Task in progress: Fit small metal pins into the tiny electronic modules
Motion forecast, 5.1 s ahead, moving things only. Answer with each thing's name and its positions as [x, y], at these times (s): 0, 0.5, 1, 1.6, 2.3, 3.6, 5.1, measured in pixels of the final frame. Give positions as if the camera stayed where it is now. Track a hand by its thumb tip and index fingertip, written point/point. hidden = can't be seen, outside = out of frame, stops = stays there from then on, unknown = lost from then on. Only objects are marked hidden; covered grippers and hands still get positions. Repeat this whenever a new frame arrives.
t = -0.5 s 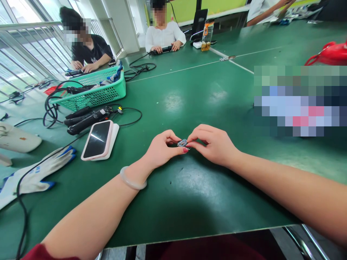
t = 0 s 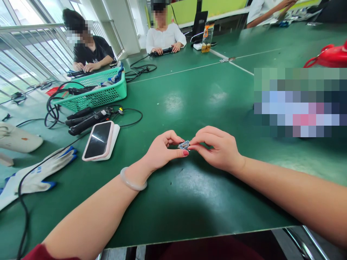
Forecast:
small silver contact pin: [188, 150] [188, 150] [191, 144] [189, 141] [185, 144] hidden hidden
left hand: [190, 154]/[179, 144] [188, 149]/[177, 142] [188, 154]/[179, 145] [189, 155]/[181, 148] [189, 154]/[181, 146] [138, 132]/[141, 129] [176, 135]/[181, 134]
right hand: [190, 144]/[190, 146] [192, 141]/[189, 138] [195, 144]/[193, 145] [196, 136]/[195, 141] [191, 142]/[189, 146] [191, 140]/[190, 144] [184, 146]/[179, 141]

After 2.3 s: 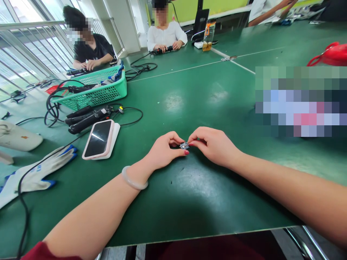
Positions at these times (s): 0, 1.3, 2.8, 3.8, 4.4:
left hand: [190, 154]/[182, 146] [139, 131]/[141, 128] [177, 135]/[182, 133] [185, 146]/[187, 135] [186, 148]/[189, 135]
right hand: [193, 141]/[190, 146] [192, 140]/[191, 143] [185, 146]/[180, 140] [188, 138]/[188, 143] [188, 140]/[189, 144]

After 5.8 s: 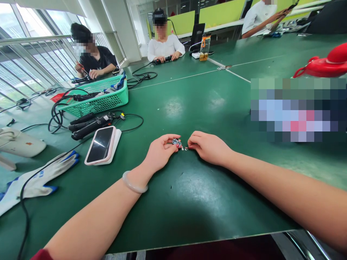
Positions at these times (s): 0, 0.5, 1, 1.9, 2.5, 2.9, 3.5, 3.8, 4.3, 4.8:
small silver contact pin: [187, 149] [187, 149] [191, 155] stops
left hand: [179, 146]/[180, 138] [179, 146]/[180, 140] [177, 148]/[176, 142] [181, 152]/[178, 146] [178, 150]/[174, 144] [179, 150]/[175, 145] [182, 153]/[179, 147] [183, 154]/[179, 148] [183, 153]/[178, 148] [181, 151]/[175, 146]
right hand: [190, 145]/[190, 149] [189, 146]/[190, 149] [187, 147]/[188, 150] [188, 144]/[185, 146] [184, 147]/[185, 149] [183, 148]/[184, 149] [193, 147]/[189, 150] [190, 145]/[187, 148] [187, 147]/[185, 149] [184, 146]/[186, 148]

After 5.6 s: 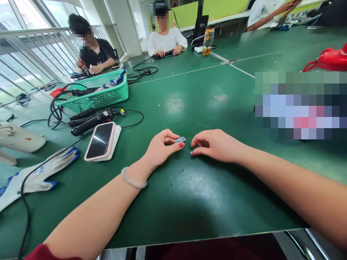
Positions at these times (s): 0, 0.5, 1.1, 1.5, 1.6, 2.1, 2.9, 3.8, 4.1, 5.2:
tiny electronic module: [180, 140] [181, 143] [183, 146] [183, 147] [183, 146] [182, 148] [182, 144] hidden hidden hidden
small silver contact pin: [191, 153] [188, 150] [191, 148] [190, 148] [191, 144] hidden hidden hidden hidden hidden
left hand: [185, 146]/[177, 141] [185, 148]/[179, 143] [187, 152]/[181, 146] [187, 153]/[181, 147] [187, 154]/[181, 147] [188, 156]/[181, 148] [185, 147]/[185, 142] [139, 134]/[142, 130] unknown
right hand: [192, 151]/[192, 149] [189, 147]/[189, 151] [197, 144]/[198, 148] [197, 143]/[197, 148] [198, 140]/[196, 145] [191, 144]/[188, 148] [183, 149]/[188, 145] [189, 140]/[191, 137] [189, 138]/[191, 138] [184, 148]/[178, 142]

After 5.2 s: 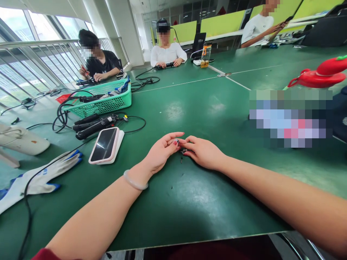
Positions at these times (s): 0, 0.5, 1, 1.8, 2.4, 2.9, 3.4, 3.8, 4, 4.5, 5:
tiny electronic module: hidden hidden hidden [175, 144] [180, 146] [183, 148] [181, 147] [180, 149] [181, 150] [182, 152] [175, 147]
left hand: [180, 141]/[184, 135] [176, 140]/[179, 138] [175, 140]/[179, 139] [176, 143]/[180, 140] [180, 148]/[184, 140] [185, 152]/[189, 142] [184, 151]/[186, 142] [182, 152]/[181, 145] [186, 155]/[181, 149] [189, 158]/[181, 151] [177, 150]/[173, 147]
right hand: [184, 153]/[179, 147] [189, 150]/[187, 154] [191, 147]/[186, 151] [182, 154]/[180, 155] [188, 144]/[185, 144] [186, 146]/[187, 150] [190, 149]/[188, 151] [191, 150]/[192, 155] [188, 149]/[188, 153] [187, 150]/[188, 153] [181, 164]/[179, 164]

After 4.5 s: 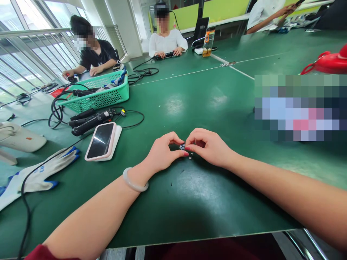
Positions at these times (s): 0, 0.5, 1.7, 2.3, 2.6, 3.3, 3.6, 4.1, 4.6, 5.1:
tiny electronic module: [182, 147] [174, 142] [180, 145] [181, 147] [182, 147] [181, 145] [177, 143] [180, 142] stops
left hand: [189, 153]/[181, 147] [176, 146]/[172, 142] [183, 150]/[177, 145] [187, 153]/[179, 147] [187, 153]/[181, 147] [185, 149]/[180, 144] [179, 144]/[178, 138] [185, 146]/[181, 141] stops
right hand: [187, 146]/[188, 149] [181, 159]/[179, 159] [184, 147]/[183, 149] [188, 144]/[183, 146] [186, 147]/[186, 144] [186, 144]/[188, 145] [185, 155]/[182, 156] [187, 145]/[187, 145] [189, 145]/[187, 144] [192, 152]/[193, 155]

